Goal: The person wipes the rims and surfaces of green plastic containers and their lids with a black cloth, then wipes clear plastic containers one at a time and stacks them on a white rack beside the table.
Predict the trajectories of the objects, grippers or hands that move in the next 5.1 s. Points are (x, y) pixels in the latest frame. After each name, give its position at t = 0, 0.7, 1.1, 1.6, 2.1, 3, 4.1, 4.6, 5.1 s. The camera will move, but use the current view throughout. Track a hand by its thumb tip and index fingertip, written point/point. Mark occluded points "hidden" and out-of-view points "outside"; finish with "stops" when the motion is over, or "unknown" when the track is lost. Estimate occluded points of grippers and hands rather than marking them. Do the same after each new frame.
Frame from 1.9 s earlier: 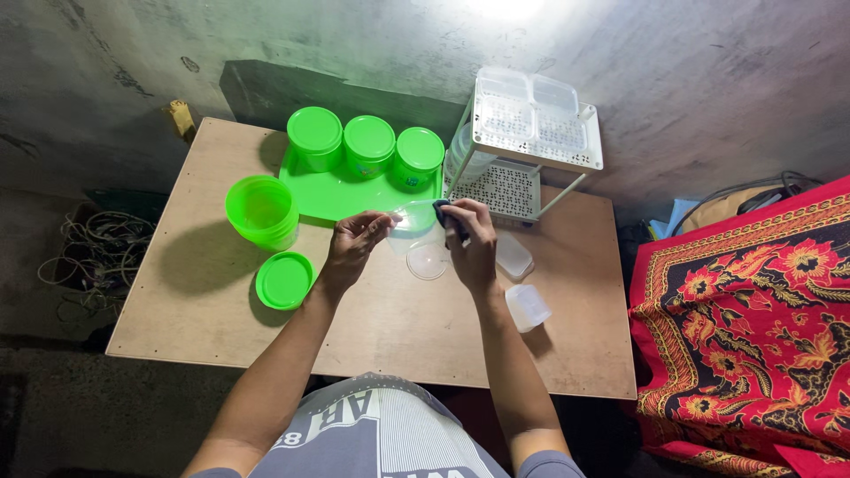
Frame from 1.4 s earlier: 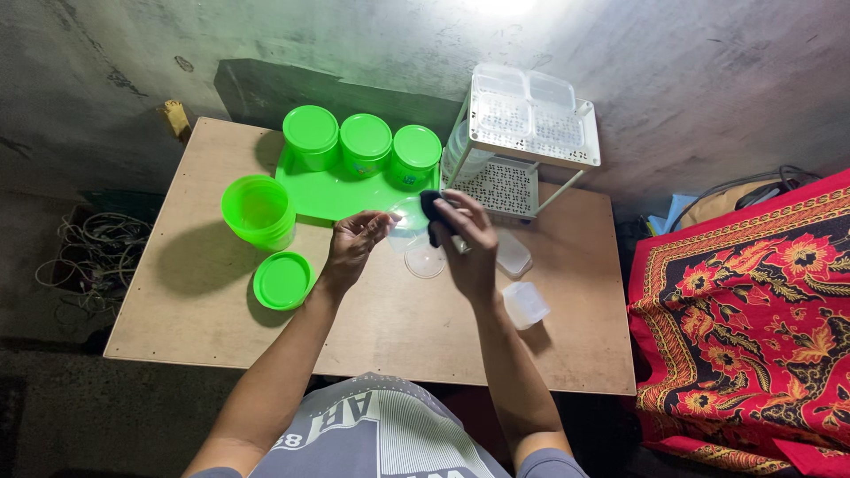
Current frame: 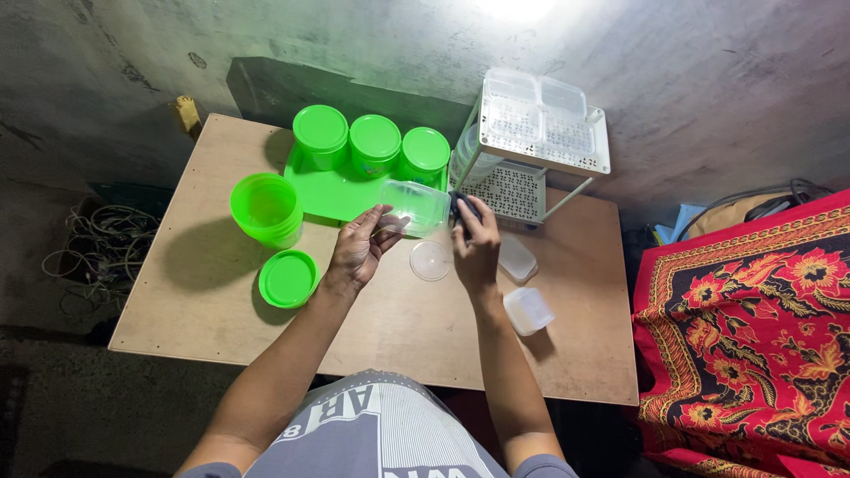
clear rectangular plastic container: (414, 208) (410, 203) (407, 200) (407, 202) (405, 203) (426, 200) (416, 200) (430, 198) (422, 198)
black cloth: (460, 212) (442, 209) (464, 199) (443, 207) (434, 209) (409, 215) (454, 208) (417, 210) (480, 207)
left hand: (377, 208)/(387, 210) (378, 206)/(387, 210) (373, 203)/(381, 204) (377, 204)/(385, 209) (378, 206)/(387, 208) (393, 218)/(394, 214) (392, 213)/(394, 213) stops
right hand: (460, 222)/(461, 197) (440, 217)/(443, 196) (464, 205)/(467, 184) (445, 215)/(446, 193) (434, 214)/(439, 192) (413, 227)/(411, 210) (453, 215)/(458, 195) (421, 222)/(419, 202) (483, 207)/(491, 189)

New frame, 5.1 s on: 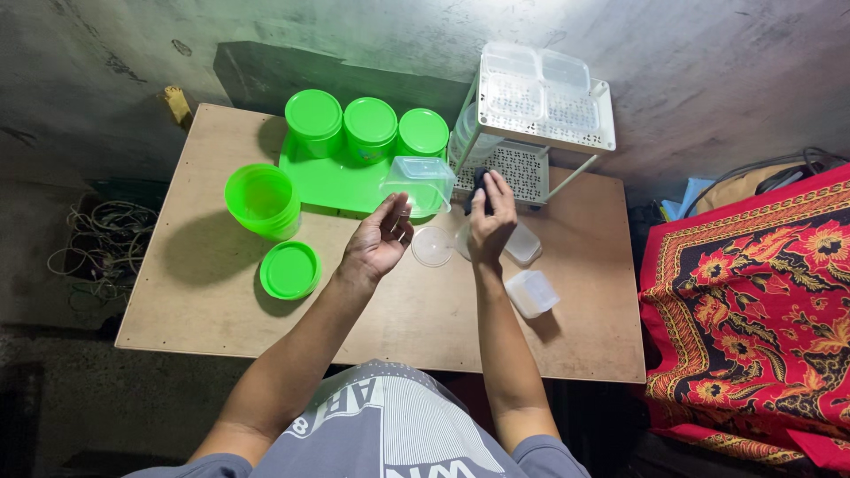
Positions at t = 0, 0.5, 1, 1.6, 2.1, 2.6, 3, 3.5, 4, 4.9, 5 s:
black cloth: (478, 191) (412, 198) (473, 186) (457, 200) (459, 199) (485, 197) (442, 204) (481, 193) (449, 200) (445, 210) (450, 213)
right hand: (481, 191)/(488, 173) (414, 211)/(415, 191) (476, 192)/(482, 171) (455, 203)/(457, 192) (464, 203)/(464, 179) (489, 196)/(492, 172) (448, 209)/(441, 185) (486, 195)/(486, 169) (455, 202)/(451, 176) (438, 222)/(447, 188) (446, 224)/(452, 190)

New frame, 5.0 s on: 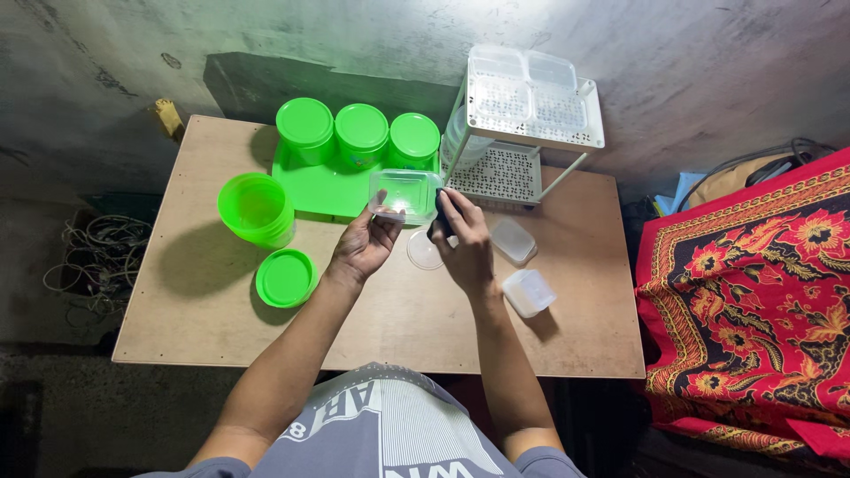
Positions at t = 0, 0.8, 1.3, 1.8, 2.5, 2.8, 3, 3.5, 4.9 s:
clear rectangular plastic container: (405, 197) (398, 192) (401, 192) (400, 196) (413, 207) (411, 214) (416, 212) (404, 203) (409, 229)
black cloth: (442, 214) (441, 210) (422, 208) (463, 198) (462, 197) (446, 217) (452, 231) (424, 226) (413, 211)
left hand: (376, 199)/(383, 191) (368, 196)/(376, 187) (372, 196)/(381, 187) (369, 200)/(378, 194) (376, 200)/(387, 197) (387, 198)/(398, 197) (378, 189)/(398, 188) (385, 189)/(394, 183) (387, 204)/(417, 197)
right hand: (438, 225)/(443, 191) (432, 227)/(438, 195) (416, 229)/(423, 196) (453, 208)/(463, 178) (464, 208)/(465, 183) (453, 217)/(442, 203) (459, 216)/(443, 205) (420, 237)/(423, 216) (420, 230)/(413, 206)

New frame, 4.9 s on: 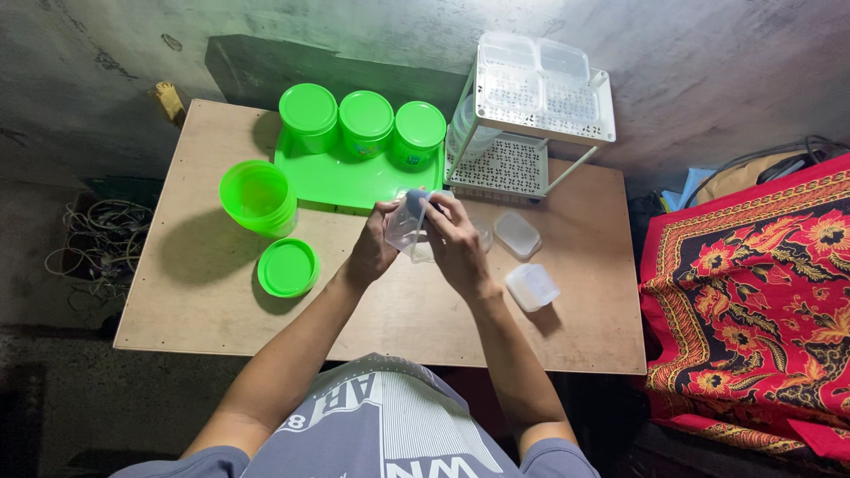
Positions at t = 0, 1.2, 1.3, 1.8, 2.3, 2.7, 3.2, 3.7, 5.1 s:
black cloth: (418, 206) (408, 206) (398, 220) (408, 221) (396, 219) (397, 261) (399, 212) (397, 240) (405, 232)
left hand: (392, 198)/(422, 191) (387, 182)/(418, 176) (384, 181)/(416, 176) (379, 177)/(413, 184) (391, 182)/(417, 189) (378, 176)/(406, 183) (389, 181)/(415, 190) (380, 171)/(408, 181) (372, 165)/(407, 179)
right hand: (425, 225)/(419, 201) (411, 225)/(403, 196) (406, 233)/(395, 209) (422, 246)/(407, 224) (404, 234)/(393, 214) (409, 270)/(397, 261) (405, 219)/(400, 195) (413, 254)/(389, 245) (423, 248)/(401, 233)

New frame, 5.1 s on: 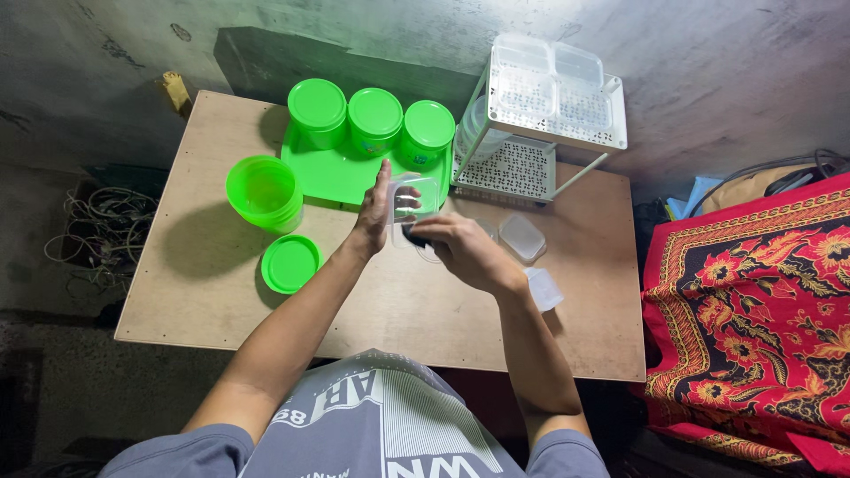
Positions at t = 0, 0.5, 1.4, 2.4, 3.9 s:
black cloth: (414, 232) (412, 214) (409, 211) (429, 215) (452, 207)
left hand: (383, 164)/(416, 178) (396, 174)/(423, 189) (397, 172)/(423, 191) (403, 173)/(431, 185) (386, 164)/(409, 175)
right hand: (432, 249)/(411, 233) (416, 243)/(397, 226) (421, 226)/(407, 205) (430, 217)/(428, 200) (462, 211)/(456, 189)

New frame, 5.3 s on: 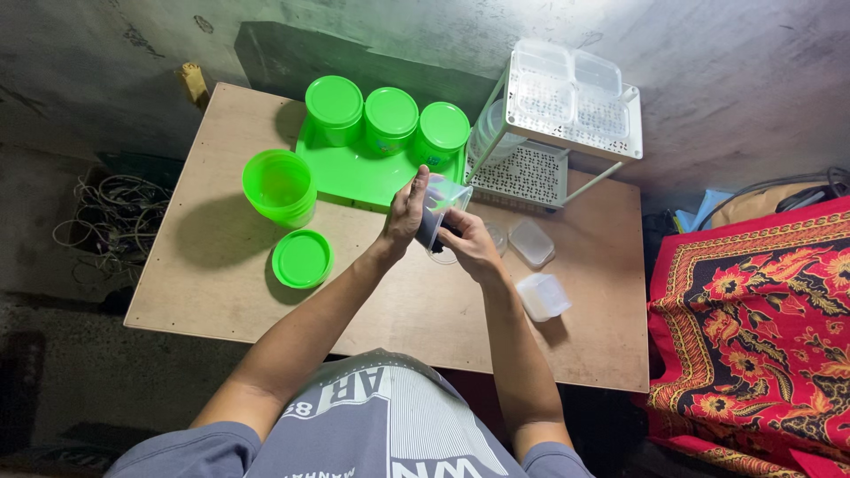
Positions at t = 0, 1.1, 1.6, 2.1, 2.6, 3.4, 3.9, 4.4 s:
black cloth: (434, 231) (453, 257) (430, 239) (456, 219) (450, 228) stops
left hand: (419, 171)/(440, 182) (405, 173)/(427, 184) (411, 178)/(433, 187) (408, 172)/(433, 181) (410, 174)/(424, 169) (418, 194)/(436, 179) (418, 194)/(433, 176) (413, 197)/(428, 180)
right hand: (434, 229)/(428, 221) (455, 254)/(441, 236) (429, 239)/(419, 220) (468, 216)/(458, 198) (460, 225)/(448, 209) (457, 223)/(444, 204) (465, 220)/(446, 203) (463, 215)/(446, 206)

